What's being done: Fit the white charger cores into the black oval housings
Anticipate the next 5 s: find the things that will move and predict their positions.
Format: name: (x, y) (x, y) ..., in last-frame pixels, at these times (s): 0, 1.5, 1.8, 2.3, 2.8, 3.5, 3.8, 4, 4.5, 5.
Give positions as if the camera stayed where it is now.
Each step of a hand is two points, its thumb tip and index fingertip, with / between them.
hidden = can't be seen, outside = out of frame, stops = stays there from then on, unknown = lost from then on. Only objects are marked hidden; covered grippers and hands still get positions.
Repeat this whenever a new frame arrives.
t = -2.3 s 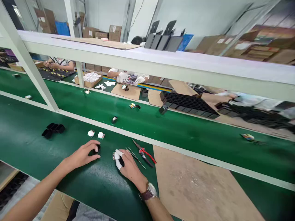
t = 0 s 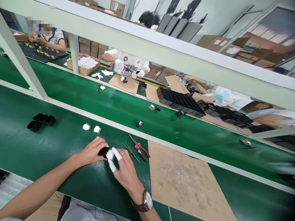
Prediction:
black oval housing: (104, 152) (104, 152) (104, 153) (104, 153) (106, 152) (104, 141) (107, 138) (99, 110) (101, 109) (129, 127)
left hand: (108, 157)/(109, 148) (108, 158)/(110, 149) (109, 161)/(110, 151) (106, 157)/(111, 149) (106, 156)/(106, 159) (104, 138)/(98, 142) (108, 135)/(102, 136) (103, 113)/(99, 112) (95, 109)/(90, 101) (126, 123)/(122, 123)
right hand: (113, 159)/(112, 147) (111, 158)/(107, 150) (109, 159)/(109, 153) (109, 158)/(108, 154) (111, 158)/(107, 152) (123, 150)/(121, 144) (134, 153)/(127, 144) (135, 153)/(129, 142) (134, 153)/(127, 143) (131, 148)/(139, 140)

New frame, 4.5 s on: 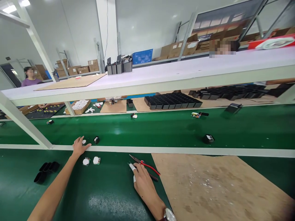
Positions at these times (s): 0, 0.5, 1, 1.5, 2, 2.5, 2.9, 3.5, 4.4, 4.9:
black oval housing: (96, 140) (119, 150) (132, 172) (99, 137) (86, 145) stops
black oval housing: (54, 166) (54, 166) (54, 166) (54, 166) (54, 166) (54, 166) (73, 165) (102, 185) (102, 185) (102, 188)
white charger core: (84, 142) (84, 142) (84, 142) (84, 142) (108, 144) (112, 184) (112, 184) (112, 182) (104, 185) (104, 186)
left hand: (91, 143)/(86, 137) (116, 146)/(115, 147) (126, 167)/(126, 168) (99, 137)/(97, 138) (111, 146)/(113, 140) (75, 167)/(74, 161) (75, 170)/(72, 175) (106, 201)/(103, 172) (101, 193)/(105, 171) (101, 195)/(106, 172)
right hand: (140, 177)/(130, 167) (129, 172)/(130, 160) (129, 176)/(132, 161) (127, 175)/(125, 163) (128, 176)/(125, 166) (120, 187)/(119, 172) (118, 187)/(110, 178) (117, 185)/(113, 172) (111, 190)/(102, 179) (109, 191)/(101, 184)

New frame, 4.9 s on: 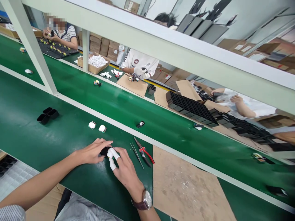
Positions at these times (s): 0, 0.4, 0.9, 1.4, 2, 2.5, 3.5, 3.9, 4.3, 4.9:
metal tweezers: (137, 156) (137, 156) (137, 156) (137, 156) (137, 156) (137, 156) (116, 153) (115, 153) stops
left hand: (102, 155)/(114, 142) (103, 155)/(113, 143) (105, 154)/(113, 143) (105, 154)/(113, 143) (106, 158)/(114, 144) (105, 156)/(112, 141) (109, 157)/(114, 149) stops
right hand: (114, 158)/(109, 151) (114, 157)/(110, 150) (118, 159)/(111, 151) (120, 159)/(113, 149) (113, 158)/(111, 154) (125, 155)/(126, 148) (124, 160)/(119, 160) (121, 155)/(115, 154) (119, 155)/(118, 161) (119, 155)/(115, 156)

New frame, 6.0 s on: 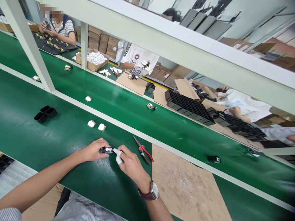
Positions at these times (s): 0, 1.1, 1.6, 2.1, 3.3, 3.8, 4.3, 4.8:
black oval housing: (106, 150) (111, 152) (108, 150) (110, 149) (108, 151) (108, 151) (110, 150) (119, 150)
white charger core: (108, 150) (111, 151) (111, 150) (111, 149) (110, 151) (110, 151) (112, 150) (119, 150)
metal tweezers: (114, 151) (124, 151) (122, 145) (123, 147) (115, 154) (118, 152) (126, 148) (144, 150)
left hand: (108, 155)/(111, 150) (106, 155)/(111, 151) (107, 153)/(108, 145) (107, 154)/(109, 145) (109, 157)/(115, 142) (108, 158)/(115, 143) (107, 153)/(114, 148) (109, 153)/(112, 150)
right hand: (121, 155)/(116, 156) (130, 156)/(126, 151) (112, 158)/(109, 149) (127, 152)/(127, 145) (121, 156)/(120, 160) (124, 155)/(122, 157) (129, 150)/(126, 147) (118, 153)/(116, 145)

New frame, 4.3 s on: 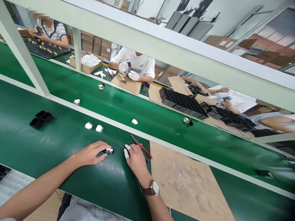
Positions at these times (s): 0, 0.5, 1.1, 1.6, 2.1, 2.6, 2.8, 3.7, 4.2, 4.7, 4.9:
black oval housing: (108, 151) (116, 150) (128, 140) (131, 112) (146, 123) stops
white charger core: (110, 150) (117, 149) (125, 128) (133, 111) (147, 122) stops
black oval housing: (36, 123) (36, 123) (36, 123) (36, 123) (36, 123) (36, 123) (36, 123) (81, 138) (103, 149) stops
white charger core: (135, 122) (135, 122) (135, 122) (135, 122) (135, 122) (166, 130) (135, 137) (115, 152) (117, 158) (119, 161) (119, 161)
white charger core: (77, 101) (77, 101) (77, 101) (87, 104) (98, 108) (101, 124) (99, 127) stops
metal tweezers: (124, 147) (133, 148) stops
left hand: (105, 154)/(112, 148) (108, 154)/(110, 151) (102, 133)/(101, 135) (110, 111)/(108, 105) (104, 114)/(101, 107) (101, 137)/(105, 131) (95, 134)/(96, 125) (82, 145)/(77, 145) (106, 158)/(110, 140) stops
right hand: (128, 149)/(125, 147) (117, 153)/(114, 146) (127, 151)/(124, 145) (136, 150)/(130, 142) (139, 144)/(138, 138) (158, 128)/(162, 125) (135, 138)/(134, 130) (114, 157)/(114, 147) (117, 164)/(115, 151) (121, 166)/(116, 152) (121, 166)/(118, 154)

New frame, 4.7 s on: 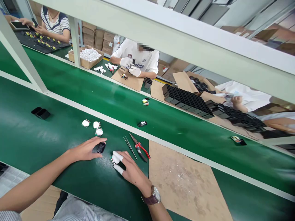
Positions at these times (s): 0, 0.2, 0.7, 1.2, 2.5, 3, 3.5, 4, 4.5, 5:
black oval housing: (100, 148) (100, 148) (98, 152) (102, 153) (101, 153) (105, 153) (108, 146) (98, 100) (105, 108) (105, 108)
white charger core: (115, 160) (114, 160) (116, 158) (108, 158) (104, 153) hidden hidden hidden (106, 107) (106, 107)
white charger core: (99, 131) (99, 131) (99, 131) (99, 131) (99, 131) (99, 131) (99, 131) (99, 131) (99, 131) (110, 150)
black oval housing: (44, 114) (44, 114) (44, 114) (44, 114) (44, 114) (44, 114) (44, 114) (44, 114) (42, 116) (88, 138)
left hand: (101, 155)/(107, 140) (101, 157)/(107, 139) (100, 160)/(107, 140) (105, 159)/(109, 148) (105, 158)/(109, 150) (103, 155)/(105, 157) (101, 138)/(99, 141) (96, 99)/(94, 98) (50, 112)/(46, 112) (91, 139)/(89, 141)
right hand: (117, 165)/(112, 151) (117, 164)/(114, 152) (118, 161)/(118, 151) (112, 161)/(112, 151) (104, 160)/(104, 156) (110, 156)/(107, 148) (119, 150)/(117, 144) (119, 150)/(116, 145) (105, 141)/(106, 134) (113, 151)/(108, 145)

